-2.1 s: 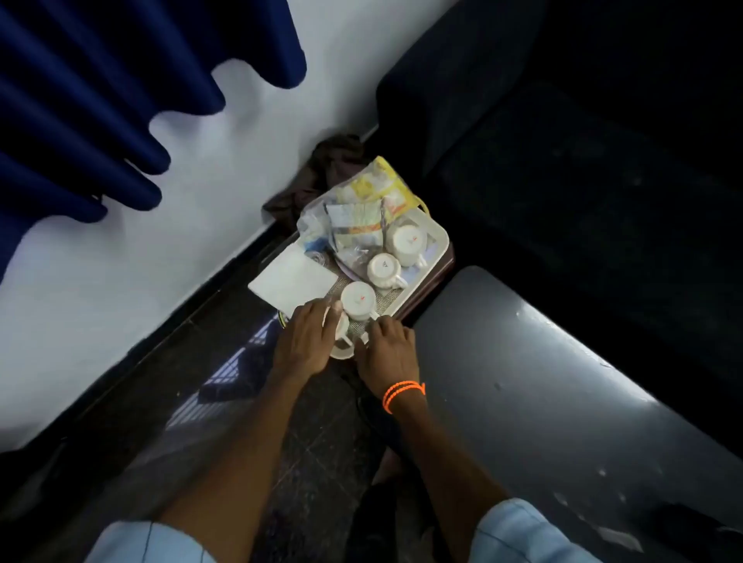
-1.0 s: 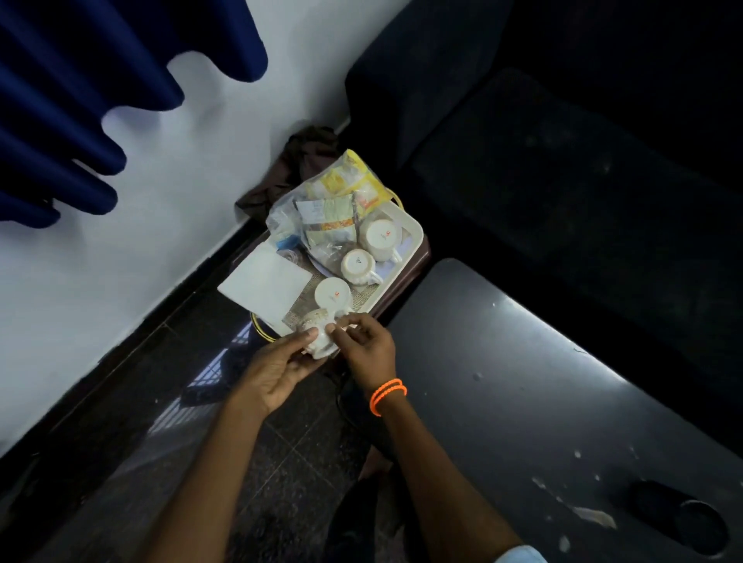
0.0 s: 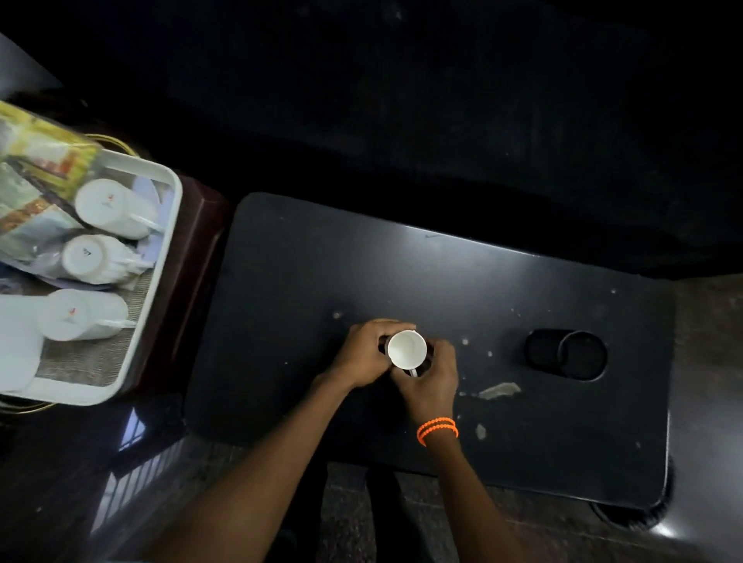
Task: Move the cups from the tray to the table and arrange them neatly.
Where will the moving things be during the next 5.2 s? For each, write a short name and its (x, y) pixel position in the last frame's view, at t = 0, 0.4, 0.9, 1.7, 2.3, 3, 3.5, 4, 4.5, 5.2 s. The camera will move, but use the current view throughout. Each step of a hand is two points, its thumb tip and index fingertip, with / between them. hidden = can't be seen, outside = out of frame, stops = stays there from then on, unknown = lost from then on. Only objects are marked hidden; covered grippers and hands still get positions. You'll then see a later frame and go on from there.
white patterned teacup: (406, 351) (415, 356) (422, 353) stops
plain white mug: (81, 315) (81, 315) (83, 313) (145, 330) (350, 368) (385, 373) stops
white patterned teacup: (99, 259) (99, 259) (99, 259) (99, 259) (99, 259) (99, 259) (98, 256) (98, 279) (255, 327) (344, 374)
left hand: (386, 357)/(407, 328) (382, 366)/(402, 334) (106, 322)/(78, 306) (108, 322)/(107, 315) (341, 399)/(330, 356) (394, 407)/(372, 361) (99, 254)/(91, 264) (59, 257)/(60, 265) (235, 355)/(240, 299) (339, 391)/(346, 352)
right hand: (394, 369)/(419, 345) (395, 376)/(428, 352) (183, 359)/(192, 321) (128, 347)/(170, 292) (340, 397)/(365, 366) (371, 418)/(383, 406) (204, 309)/(206, 304) (92, 274)/(110, 272) (249, 358)/(272, 329) (331, 400)/(353, 384)

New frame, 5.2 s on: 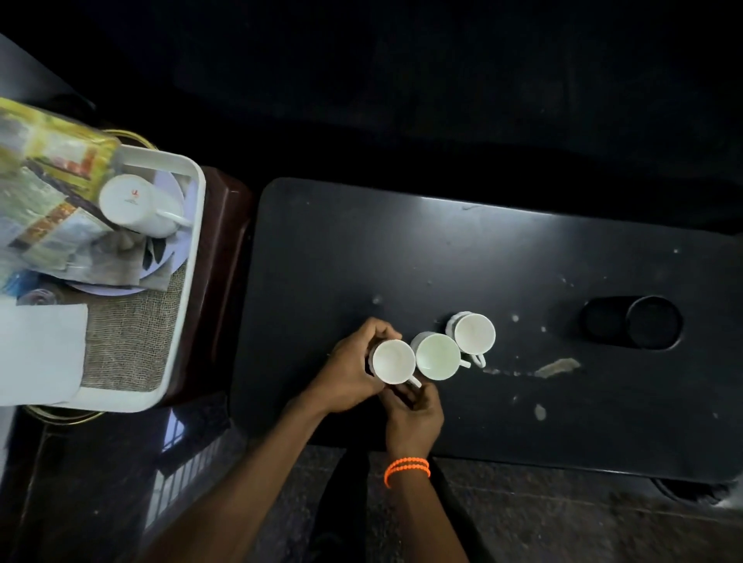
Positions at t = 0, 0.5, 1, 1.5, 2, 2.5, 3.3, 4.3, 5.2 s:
white patterned teacup: (471, 333) (471, 333) (471, 333) (471, 333) (471, 333) (471, 333) (469, 332) (498, 367) (496, 419)
plain white mug: (139, 205) (139, 205) (144, 199) (171, 225) (348, 284) (383, 299) stops
left hand: (390, 379)/(393, 337) (304, 349)/(320, 304) (92, 178)/(115, 185) (157, 233)/(153, 220) (375, 312)/(333, 276) (382, 326)/(371, 275) (498, 375)/(467, 318) (493, 396)/(484, 338) (466, 445)/(474, 390)
right hand: (380, 390)/(402, 371) (324, 389)/(336, 394) (131, 226)/(167, 190) (184, 216)/(194, 205) (374, 288)/(359, 262) (408, 300)/(393, 279) (503, 320)/(491, 316) (539, 340)/(504, 352) (535, 402)/(507, 404)

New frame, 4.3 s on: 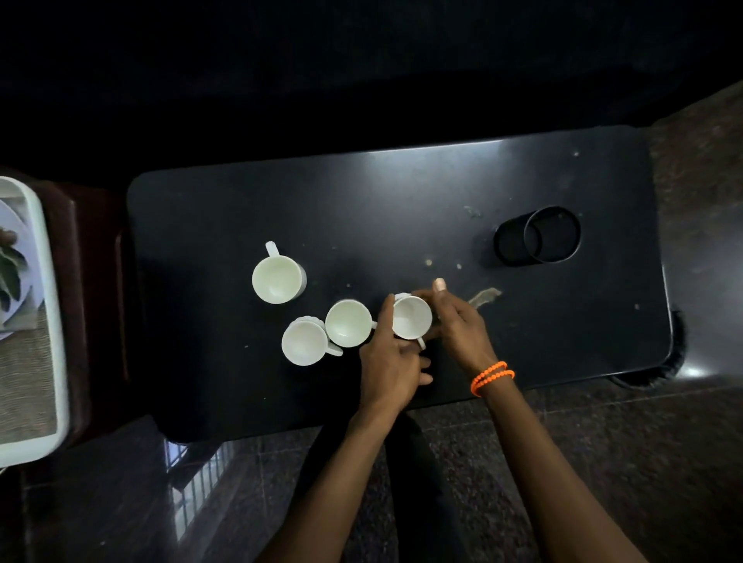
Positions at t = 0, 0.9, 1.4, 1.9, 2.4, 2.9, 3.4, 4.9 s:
white patterned teacup: (410, 317) (420, 367) stops
plain white mug: (348, 323) (348, 323) (348, 323) (339, 343) (330, 397) (324, 390) stops
white patterned teacup: (305, 341) (305, 341) (305, 341) (305, 341) (305, 341) (305, 341) (289, 328) (401, 274)
left hand: (408, 347)/(392, 291) (396, 399)/(398, 344) (355, 374)/(352, 357) (320, 352)/(327, 340) (292, 396)/(313, 376) (255, 368)/(292, 384) (243, 295)/(277, 312) (380, 260)/(391, 292)
right hand: (437, 281)/(411, 301) (450, 342)/(427, 351) (422, 298)/(425, 329) (355, 323)/(344, 331) (354, 386)/(341, 382) (351, 379)/(345, 378) (315, 306)/(307, 328) (418, 281)/(424, 280)

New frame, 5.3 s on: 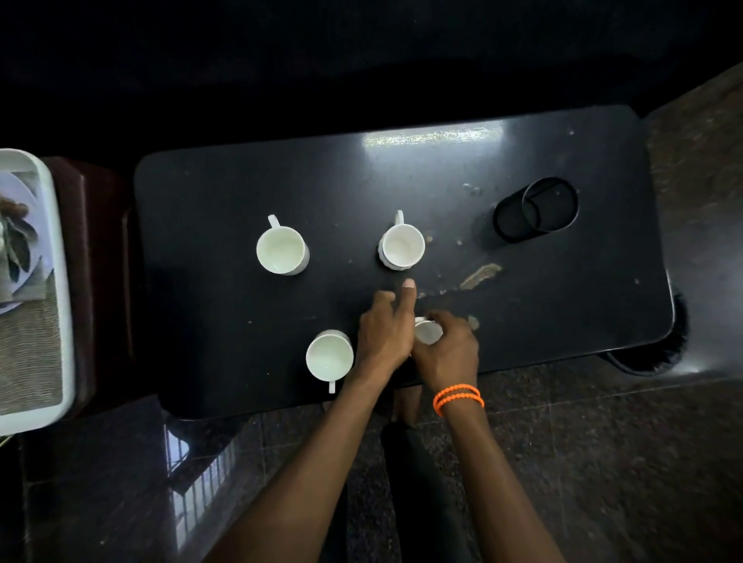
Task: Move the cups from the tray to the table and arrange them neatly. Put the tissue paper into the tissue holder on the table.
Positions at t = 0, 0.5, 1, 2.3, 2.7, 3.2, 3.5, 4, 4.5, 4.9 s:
plain white mug: (282, 251) (282, 251) (302, 252) (309, 251) (309, 251) (313, 244) (318, 248) (321, 254) (316, 258) (316, 258)
left hand: (407, 278)/(405, 305) (278, 227)/(291, 236) (322, 267)/(296, 237) (359, 364)/(320, 319) (368, 354)/(316, 310) (337, 261)/(297, 208) (344, 261)/(304, 217) (349, 266)/(297, 217) (146, 258)/(87, 231) outside
right hand: (407, 334)/(423, 322) (365, 279)/(376, 271) (322, 284)/(324, 249) (398, 349)/(426, 317) (386, 340)/(424, 313) (378, 258)/(399, 221) (382, 259)/(401, 221) (373, 261)/(402, 224) (191, 254)/(189, 206) outside

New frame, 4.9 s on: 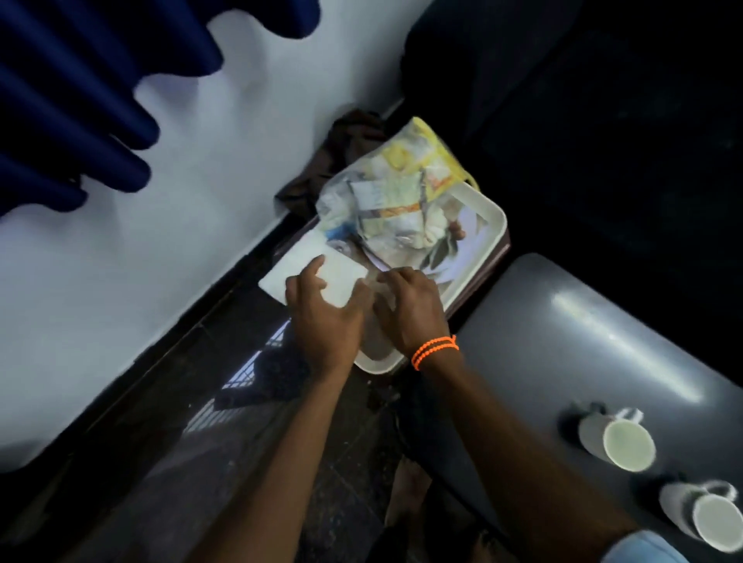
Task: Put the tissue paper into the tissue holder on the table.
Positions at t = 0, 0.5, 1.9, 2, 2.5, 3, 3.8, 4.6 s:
white tissue paper: (313, 270) (309, 282) (736, 456) outside outside outside outside outside
left hand: (360, 286)/(324, 264) (289, 288)/(280, 293) outside/(734, 422) outside outside outside outside outside
right hand: (380, 303)/(385, 284) (311, 275)/(336, 244) outside outside outside outside outside outside

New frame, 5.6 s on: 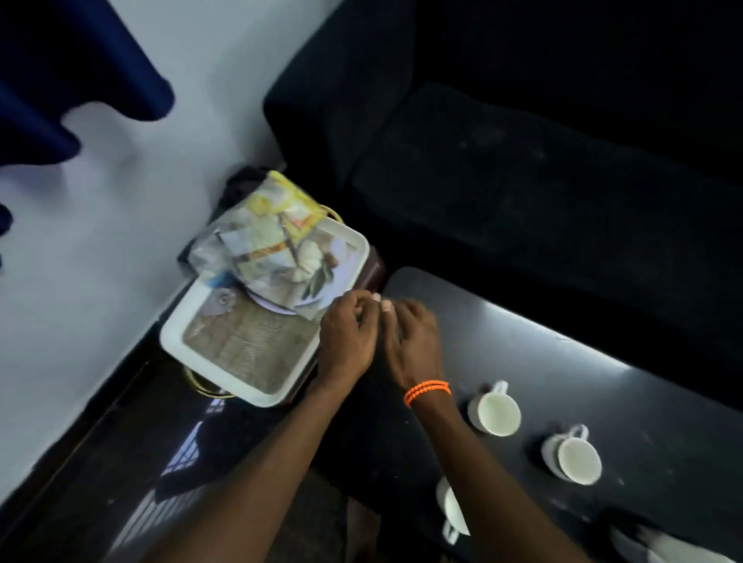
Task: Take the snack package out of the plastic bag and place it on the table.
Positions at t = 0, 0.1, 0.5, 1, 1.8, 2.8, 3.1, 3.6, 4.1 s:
clear zip bag of snacks: (258, 236) (258, 236) (249, 222) (264, 249) (338, 284) (424, 385) (420, 390) (430, 373) (399, 358)
green snack packet: (258, 248) (258, 248) (258, 248) (286, 277) hidden hidden hidden hidden (427, 363)
left hand: (372, 300)/(372, 301) (326, 296)/(324, 289) (209, 230)/(199, 219) (231, 239)/(236, 258) (349, 282)/(318, 267) (388, 355)/(400, 336) (394, 342)/(402, 330) (402, 337)/(411, 325) (367, 302)/(378, 299)
right hand: (389, 308)/(382, 309) (340, 299)/(339, 297) (250, 272)/(240, 230) (276, 292)/(279, 278) (383, 262)/(344, 264) (487, 400)/(485, 386) (450, 386)/(449, 383) (373, 367)/(377, 358) (455, 367)/(459, 350)

